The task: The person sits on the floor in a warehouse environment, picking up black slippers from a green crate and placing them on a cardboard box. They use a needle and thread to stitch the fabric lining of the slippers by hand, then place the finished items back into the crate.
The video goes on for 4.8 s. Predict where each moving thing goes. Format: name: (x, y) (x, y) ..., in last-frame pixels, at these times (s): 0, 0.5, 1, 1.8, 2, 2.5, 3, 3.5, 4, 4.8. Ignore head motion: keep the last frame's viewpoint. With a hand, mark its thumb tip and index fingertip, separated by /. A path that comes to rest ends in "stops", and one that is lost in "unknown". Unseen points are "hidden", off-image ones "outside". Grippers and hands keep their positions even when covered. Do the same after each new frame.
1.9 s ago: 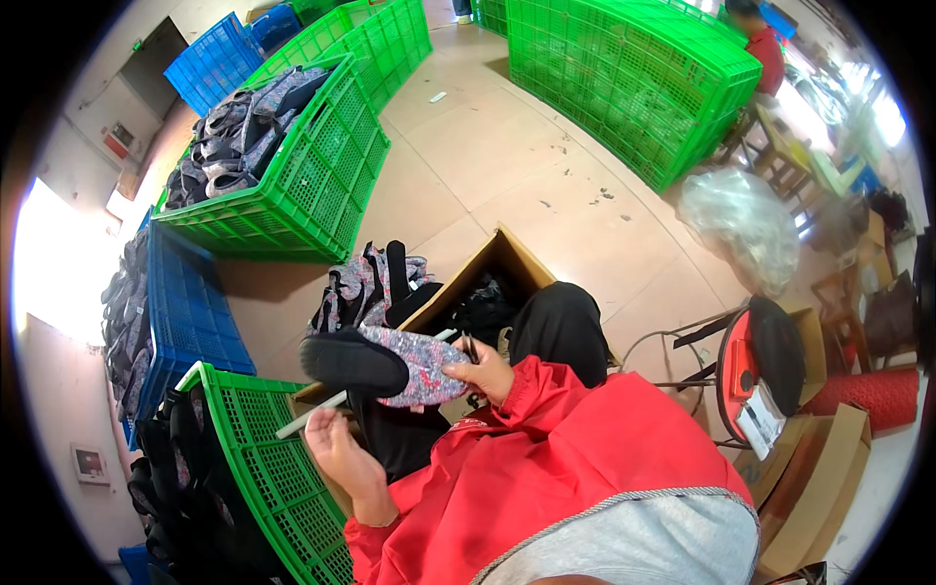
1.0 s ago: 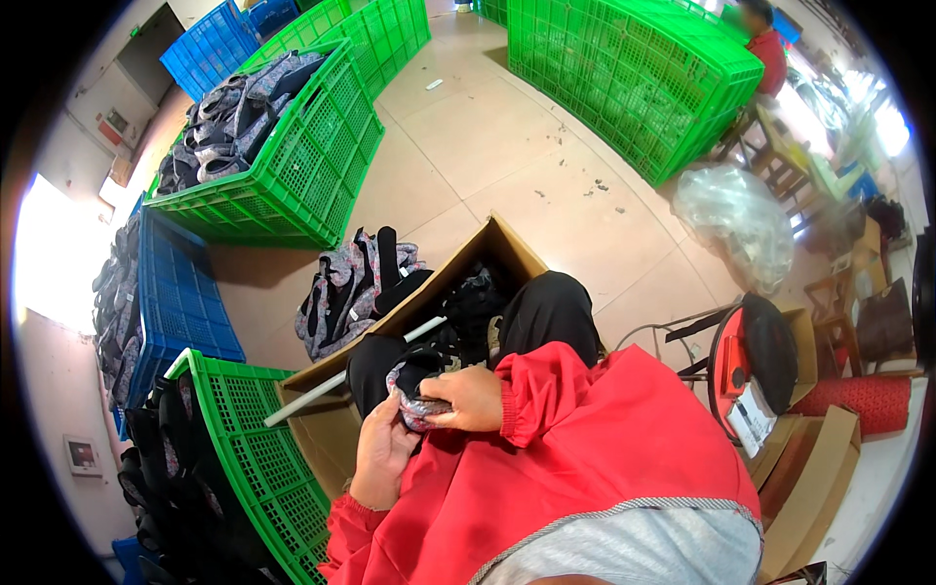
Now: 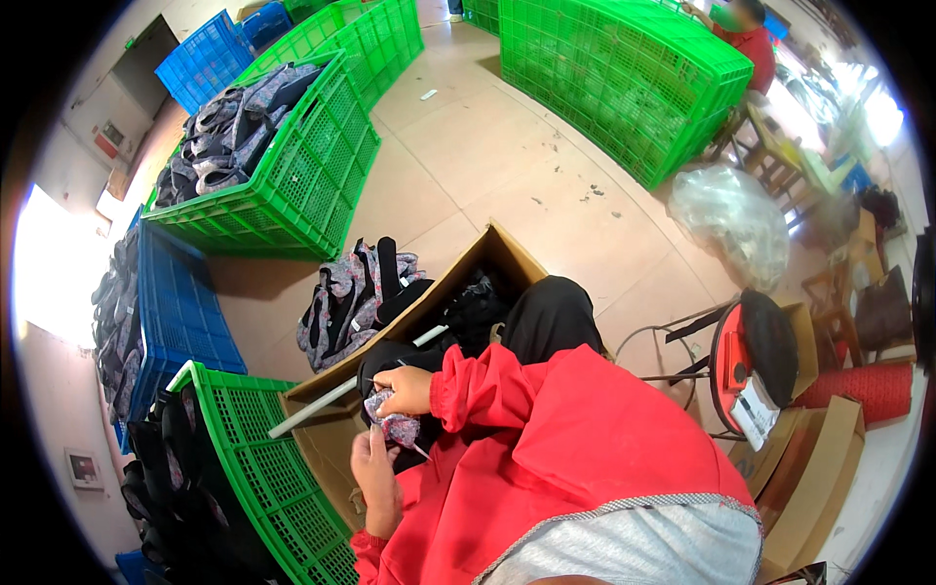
black slipper with floral lining: (392, 420) (385, 418) (383, 425) (373, 434) (372, 435) (369, 434) (369, 432) (371, 428) (381, 422) (387, 418)
left hand: (381, 430)/(381, 432) (376, 438)/(376, 437) (398, 449)/(384, 443) (360, 455)/(355, 452) (361, 458)/(354, 449) (357, 451)/(344, 438) (354, 449)/(344, 440) (362, 448)/(348, 435) (385, 444)/(364, 427) (388, 439)/(369, 422)
right hand: (379, 416)/(381, 398) (370, 409)/(375, 393) (372, 414)/(379, 400) (373, 442)/(386, 427) (374, 446)/(382, 431) (372, 444)/(380, 429) (371, 443)/(376, 425) (368, 440)/(374, 431) (386, 408)/(380, 407) (392, 394)/(394, 382)

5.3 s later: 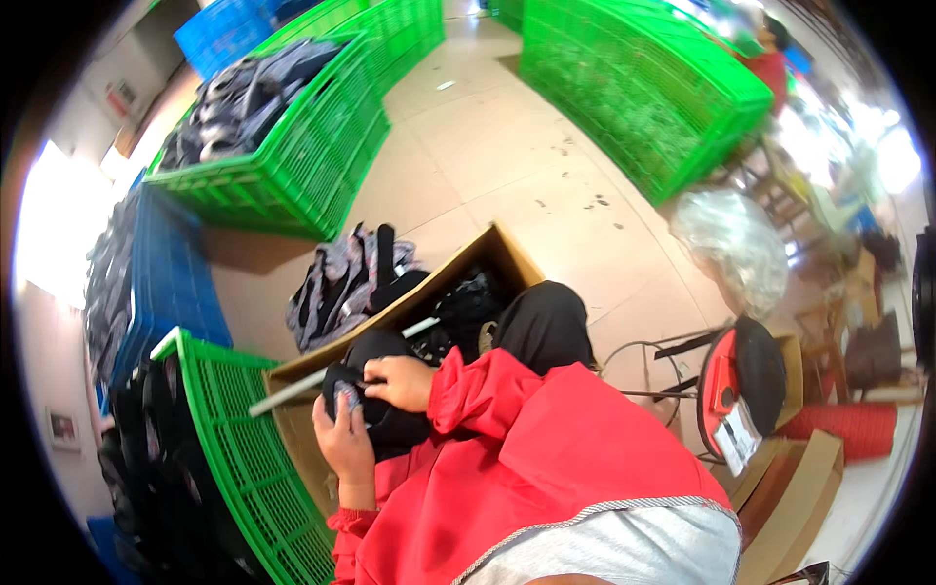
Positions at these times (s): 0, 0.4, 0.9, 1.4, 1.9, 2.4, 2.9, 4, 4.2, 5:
black slipper with floral lining: (366, 409) (360, 399) (366, 404) (361, 415) (371, 423) (396, 428) (390, 406) (408, 401) (428, 401) hidden
small metal thread snips: (371, 383) (361, 381) (360, 384) (398, 379) (416, 390) (434, 376) (453, 362) (485, 332) (481, 341) (469, 374)
left hand: (355, 411)/(342, 398) (328, 378)/(328, 385) (335, 371)/(336, 361) (289, 408)/(272, 385) (314, 407)/(286, 370) (400, 437)/(352, 409) (381, 434)/(333, 391) (353, 424)/(341, 401) (377, 445)/(370, 424) unknown
right hand: (368, 394)/(370, 382) (362, 397)/(364, 385) (360, 396)/(362, 385) (382, 399)/(388, 397) (415, 419)/(409, 404) (439, 398)/(426, 394) (436, 379)/(427, 364) (473, 332)/(466, 340) (479, 330)/(475, 338) (455, 354)/(453, 358)

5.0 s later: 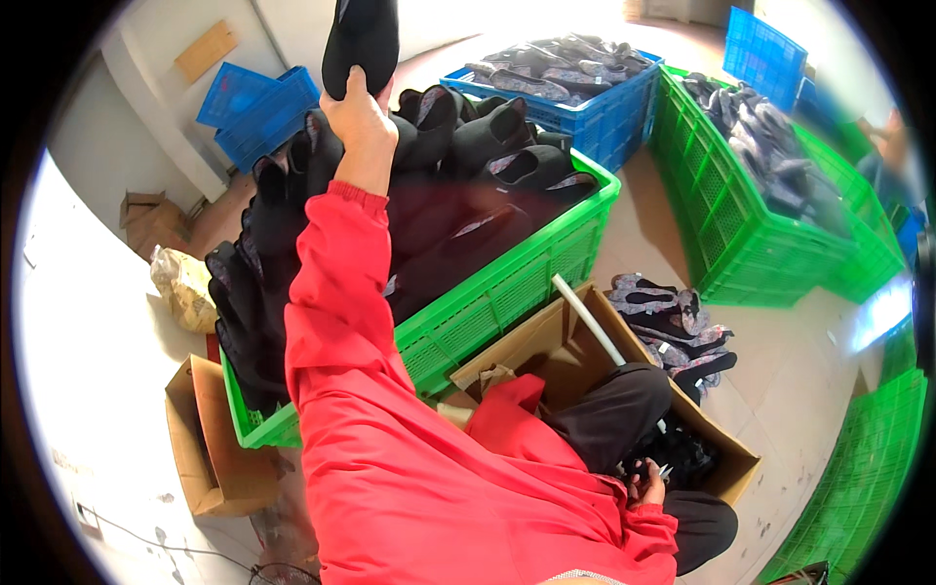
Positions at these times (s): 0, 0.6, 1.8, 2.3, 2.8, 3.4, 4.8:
black slipper with floral lining: (361, 41) (414, 106) (501, 74) (626, 460) (626, 464) (630, 470) (629, 476)
small metal thread snips: (638, 480) (655, 475) (677, 450) (677, 483) (668, 495) (673, 490) (664, 479)
left hand: (357, 67)/(338, 73) (415, 118)/(406, 128) (479, 137)/(489, 108) (558, 472)/(589, 463) (657, 459)/(664, 461) (666, 457)/(665, 457) (665, 466)/(661, 465)
right hand: (655, 463)/(648, 461) (651, 467)/(646, 463) (672, 441)/(671, 437) (667, 480)/(666, 456) (657, 493)/(657, 470) (664, 494)/(674, 469) (650, 486)/(653, 476)

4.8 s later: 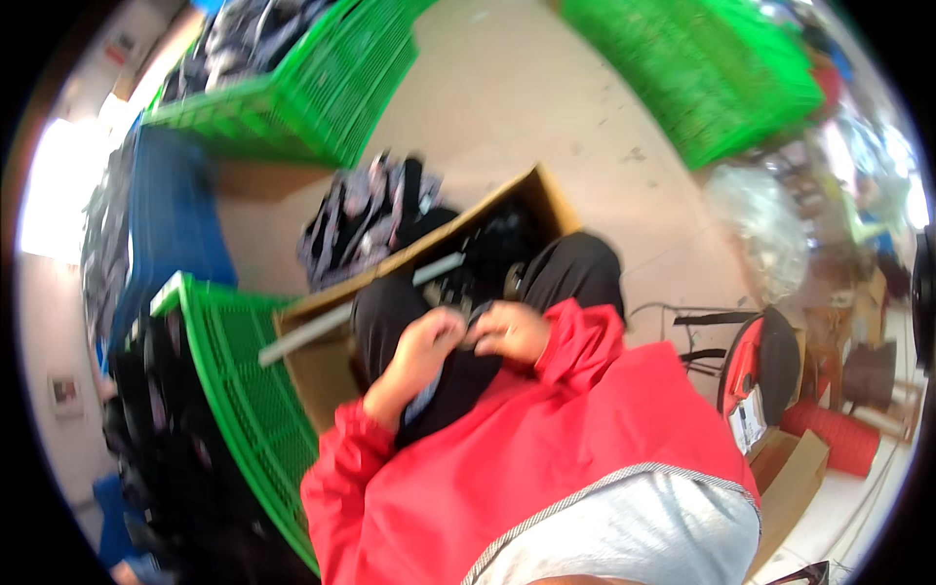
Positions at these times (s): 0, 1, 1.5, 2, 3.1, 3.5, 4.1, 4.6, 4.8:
black slipper with floral lining: (453, 380) (454, 370) (442, 365) (444, 372) hidden (133, 479) hidden hidden hidden
small metal thread snips: (480, 331) (479, 330) (485, 324) (491, 327) (517, 319) (489, 303) (488, 311) (482, 323) (480, 327)
left hand: (459, 332)/(458, 336) (455, 323)/(456, 321) (414, 346)/(414, 320) (385, 423)/(386, 412) (93, 468)/(85, 481) (137, 463)/(147, 470) (143, 296)/(132, 285) (344, 212)/(335, 206) (361, 195)/(349, 196)
right hand: (480, 351)/(470, 343) (477, 343)/(466, 333) (472, 329)/(461, 332) (476, 336)/(462, 339) (499, 295)/(490, 296) (481, 316)/(473, 313) (474, 328)/(464, 323) (469, 355)/(456, 349) (472, 361)/(460, 356)

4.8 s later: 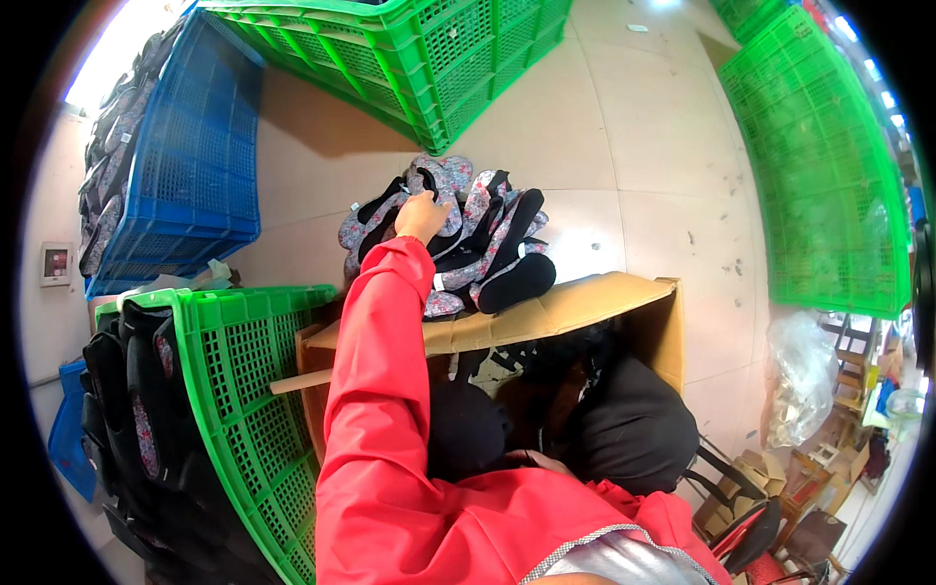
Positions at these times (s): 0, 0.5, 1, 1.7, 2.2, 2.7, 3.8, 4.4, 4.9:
black slipper with floral lining: (436, 197) (414, 228) (377, 523) (485, 539) (478, 524) (487, 519) (491, 511) stops
small metal thread snips: (544, 451) (532, 455) (562, 458) (572, 492) (565, 477) (571, 499) (540, 485) stops
left hand: (449, 205)/(431, 195) (377, 241)/(375, 237) (374, 485)/(383, 485) (510, 515)/(521, 519) (523, 501)/(513, 498) (529, 485)/(520, 492) (532, 472)/(527, 472) stops
right hand: (520, 473)/(506, 457) (522, 462)/(508, 453) (538, 467)/(528, 451) (545, 505)/(546, 499) (543, 484)/(544, 481) (552, 506)/(544, 499) (537, 494)/(534, 492) stops

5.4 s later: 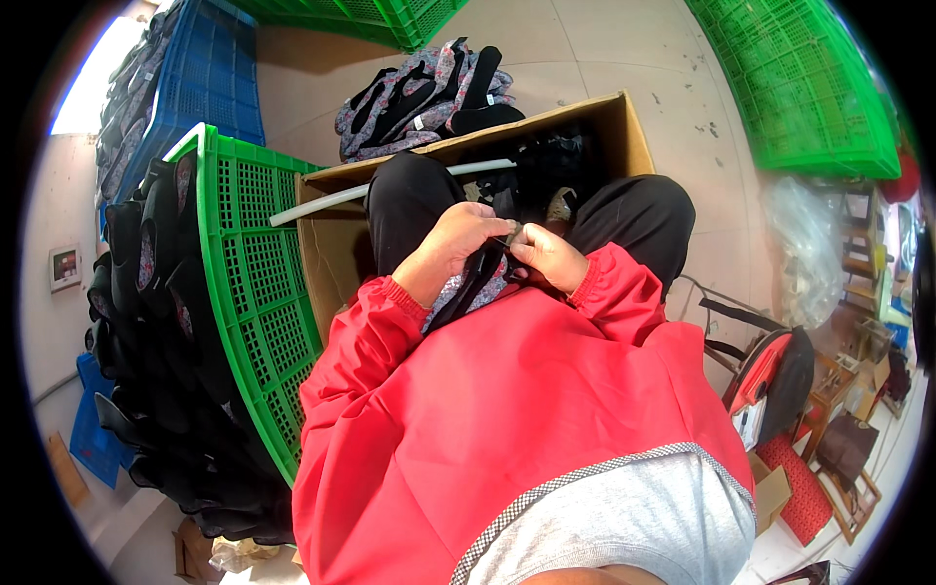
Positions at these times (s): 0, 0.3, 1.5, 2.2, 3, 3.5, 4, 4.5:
black slipper with floral lining: (472, 282) (473, 283) (456, 264) (503, 213) (499, 295) (517, 279) (445, 233) (426, 224)
small metal thread snips: (512, 241) (512, 242) (527, 226) (533, 140) (533, 233) (509, 205) (543, 209) (500, 177)
left hand: (512, 223)/(507, 233) (511, 224)/(506, 234) (452, 228)/(454, 188) (490, 169)/(491, 129) (486, 262)/(499, 255) (503, 271)/(531, 251) (467, 250)/(463, 204) (477, 201)/(477, 195)
right hand: (512, 245)/(515, 251) (511, 246)/(515, 251) (502, 250)/(503, 208) (523, 162)/(523, 121) (531, 253)/(517, 244) (494, 227)/(496, 230) (518, 230)/(500, 205) (472, 215)/(486, 172)

